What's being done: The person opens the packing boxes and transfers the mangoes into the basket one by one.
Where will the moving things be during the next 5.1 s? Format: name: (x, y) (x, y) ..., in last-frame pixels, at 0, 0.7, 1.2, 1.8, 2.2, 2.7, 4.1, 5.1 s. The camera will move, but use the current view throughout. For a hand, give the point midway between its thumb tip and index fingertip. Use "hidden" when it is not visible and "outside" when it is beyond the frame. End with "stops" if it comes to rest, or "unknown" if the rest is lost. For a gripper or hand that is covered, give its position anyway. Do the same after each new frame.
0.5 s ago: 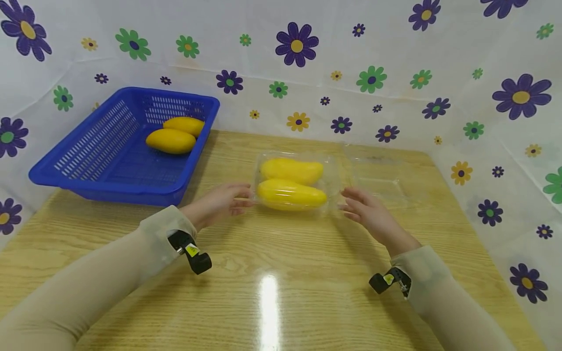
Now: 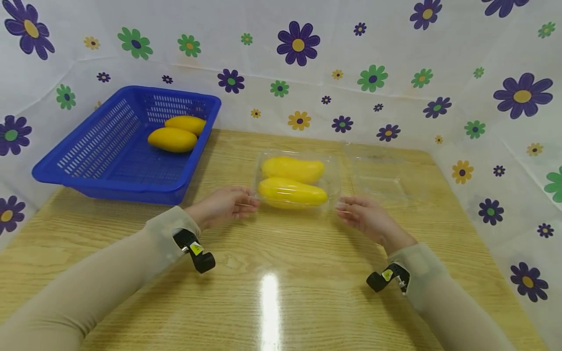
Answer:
left hand: (247, 195) (248, 198) (248, 199) (249, 200) (247, 199) (247, 197) (280, 183) (320, 197)
right hand: (330, 200) (328, 204) (326, 204) (289, 199) (254, 197) (255, 192) unknown

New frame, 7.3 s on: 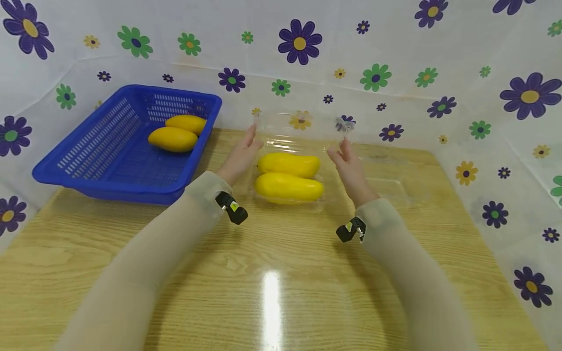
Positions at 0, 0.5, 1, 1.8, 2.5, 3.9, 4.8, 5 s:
left hand: (251, 133) (255, 144) (259, 150) (284, 184) (285, 188) (287, 181) stops
right hand: (325, 144) (317, 155) (317, 158) (315, 185) (314, 185) (322, 189) stops

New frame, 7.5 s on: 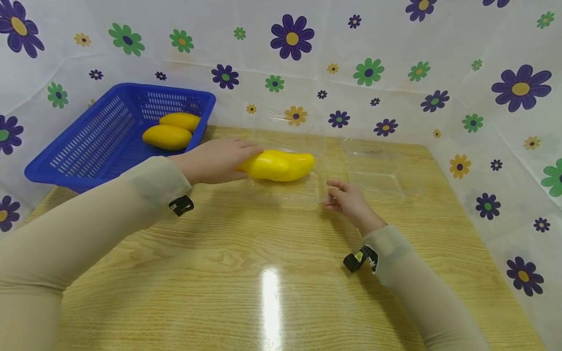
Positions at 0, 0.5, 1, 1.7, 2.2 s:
yellow mango: (254, 164) (247, 161) (240, 155) (225, 145) (215, 141)
left hand: (251, 165) (244, 162) (235, 157) (221, 148) (211, 145)

